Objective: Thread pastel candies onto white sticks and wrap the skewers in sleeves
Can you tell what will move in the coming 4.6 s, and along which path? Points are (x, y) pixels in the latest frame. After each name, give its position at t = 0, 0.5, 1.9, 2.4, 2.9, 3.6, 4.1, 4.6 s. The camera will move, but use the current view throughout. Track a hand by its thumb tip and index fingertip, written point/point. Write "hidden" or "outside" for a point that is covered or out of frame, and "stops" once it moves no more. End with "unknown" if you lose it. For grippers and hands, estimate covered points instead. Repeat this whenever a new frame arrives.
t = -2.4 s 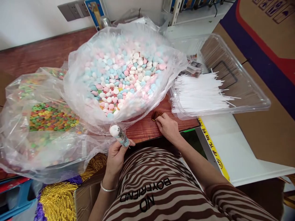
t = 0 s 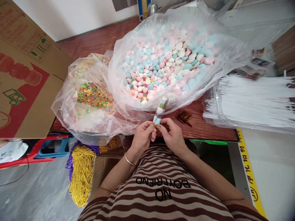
candy skewer in clear sleeve: (160, 111) (164, 114) (163, 129) (148, 124) (141, 121) (97, 172) hidden hidden
gold twist tie: (155, 125) (154, 124) (165, 130) (148, 131) (144, 127) hidden hidden hidden
left hand: (156, 123)/(155, 127) (153, 127)/(157, 124) (138, 140)/(149, 148) (121, 121)/(146, 123) (132, 137)/(156, 138) (103, 168)/(100, 169) (105, 152)/(115, 154) (168, 115)/(170, 111)
right hand: (158, 124)/(159, 127) (155, 125)/(159, 131) (168, 137)/(168, 142) (153, 137)/(153, 140) (148, 132)/(149, 134) (128, 151)/(128, 149) unknown

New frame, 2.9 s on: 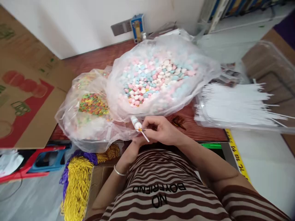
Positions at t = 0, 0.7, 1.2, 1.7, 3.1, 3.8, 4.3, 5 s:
candy skewer in clear sleeve: (137, 124) (94, 183) hidden hidden hidden hidden hidden hidden
white plastic stick: hidden hidden hidden hidden hidden (252, 105) (196, 107) (170, 105)
left hand: (129, 138)/(152, 140) (101, 178)/(98, 180) (105, 157)/(114, 159) (159, 117)/(161, 114) (161, 110)/(159, 102) (183, 111)/(186, 106) (195, 106)/(195, 103) (141, 91)/(142, 93)
right hand: (144, 133)/(144, 135) (126, 155)/(127, 154) unknown

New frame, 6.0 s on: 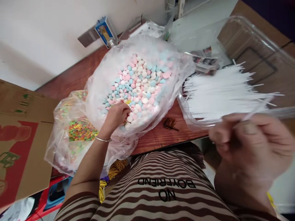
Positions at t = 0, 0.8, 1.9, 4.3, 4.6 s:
white plastic stick: (251, 114) (148, 128) (147, 122) (124, 140) (128, 136)
blue and white macaron candy: hidden (134, 116) (140, 114) (119, 137) (122, 133)
left hand: (128, 110)/(130, 111) (140, 118)/(134, 111) (144, 117)/(140, 112) (101, 126)/(99, 124) (88, 125)/(85, 126)
right hand: (228, 122)/(219, 118) (152, 133)/(144, 125) (151, 127)/(144, 122) (124, 143)/(121, 143) (128, 138)/(126, 139)

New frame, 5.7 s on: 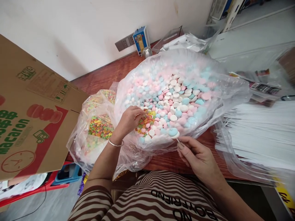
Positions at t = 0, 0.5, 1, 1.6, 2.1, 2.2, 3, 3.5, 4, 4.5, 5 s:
white plastic stick: (178, 141) (176, 141) (172, 141) (159, 136) (157, 137) (157, 136) (154, 135) (157, 137) (168, 134) (171, 135) (174, 135)
blue and white macaron candy: (174, 133) (172, 133) (168, 134) (155, 130) (154, 130) (153, 130) (150, 130) (153, 131) (166, 128) (169, 129) (171, 130)
small reddish ring candy: hidden hidden hidden (148, 122) (148, 123) (147, 123) (147, 126) (150, 127) (164, 125) (167, 125) (168, 125)
left hand: (143, 115)/(147, 116) (145, 114)/(147, 115) (146, 122)/(150, 122) (150, 121)/(148, 120) (148, 124)/(147, 123) (146, 123)/(146, 121) (147, 126)/(145, 123) (150, 129)/(148, 127) (145, 109)/(149, 106) (147, 107)/(149, 106) (149, 105)/(151, 106)
right hand: (178, 144)/(172, 140) (176, 143)/(171, 143) (172, 143)/(168, 144) (159, 139)/(156, 142) (159, 140)/(154, 141) (159, 139)/(155, 139) (154, 139)/(149, 136) (157, 142)/(154, 145) (167, 135)/(167, 144) (171, 135)/(172, 146) (173, 136)/(176, 146)

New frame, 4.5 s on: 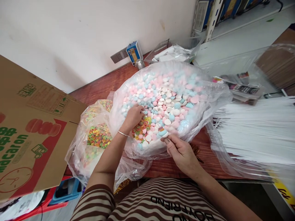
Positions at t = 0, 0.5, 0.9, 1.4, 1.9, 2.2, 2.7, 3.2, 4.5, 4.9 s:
white plastic stick: (166, 139) (168, 139) (168, 139) (167, 138) (161, 142) (161, 142) (161, 140) (158, 140) (167, 139) (159, 143)
blue and white macaron candy: (163, 133) (165, 134) (166, 134) (163, 133) (158, 137) (158, 137) (158, 135) (156, 135) (163, 134) (156, 139)
blue and white macaron candy: hidden hidden hidden (146, 112) (146, 119) (149, 122) (151, 124) (150, 128) (157, 124) (149, 131)
small reddish ring candy: (161, 130) (162, 129) (163, 130) (161, 129) (155, 132) (155, 132) (155, 131) (153, 132) (160, 129) (153, 135)
left hand: (143, 114)/(145, 112) (144, 112)/(147, 112) (144, 116)/(146, 114) (148, 114)/(148, 109) (149, 123)/(146, 117) (152, 126)/(148, 120) (154, 128)/(152, 123) (152, 133)/(154, 126) (144, 129)/(145, 128) (143, 125)/(142, 124)
right hand: (165, 139)/(168, 149) (167, 140)/(171, 150) (167, 140)/(171, 150) (165, 140)/(168, 150) (160, 143)/(164, 152) (160, 143)/(164, 152) (160, 141)/(163, 151) (157, 140)/(158, 149) (165, 140)/(166, 149) (159, 145)/(164, 155)

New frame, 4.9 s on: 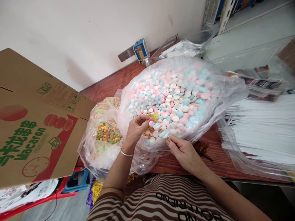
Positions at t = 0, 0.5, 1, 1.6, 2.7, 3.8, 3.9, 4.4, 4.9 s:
white plastic stick: (167, 139) (173, 135) (173, 135) (172, 136) (167, 139) (167, 139) (166, 139) stops
blue and white macaron candy: (164, 134) (169, 130) (169, 131) (168, 131) (164, 135) (163, 135) stops
blue and white macaron candy: (157, 126) (163, 122) (163, 123) (162, 123) (158, 127) (156, 127) (156, 127) (157, 126) (159, 128)
small reddish ring candy: (161, 131) (166, 126) (166, 127) (165, 127) (161, 131) stops
left hand: (151, 121)/(150, 120) (148, 122)/(153, 121) (151, 124)/(152, 126) (149, 123)/(150, 123) (156, 126)/(157, 121) (152, 123)/(152, 122) (153, 122)/(152, 123) (153, 118)/(159, 116) (151, 124)/(159, 120)
right hand: (166, 140)/(172, 150) (171, 137)/(173, 145) (171, 137)/(174, 146) (171, 137)/(173, 147) (166, 140)/(171, 150) (166, 140)/(169, 150) (165, 139)/(168, 150) (167, 143)/(165, 148) (163, 138)/(159, 142)

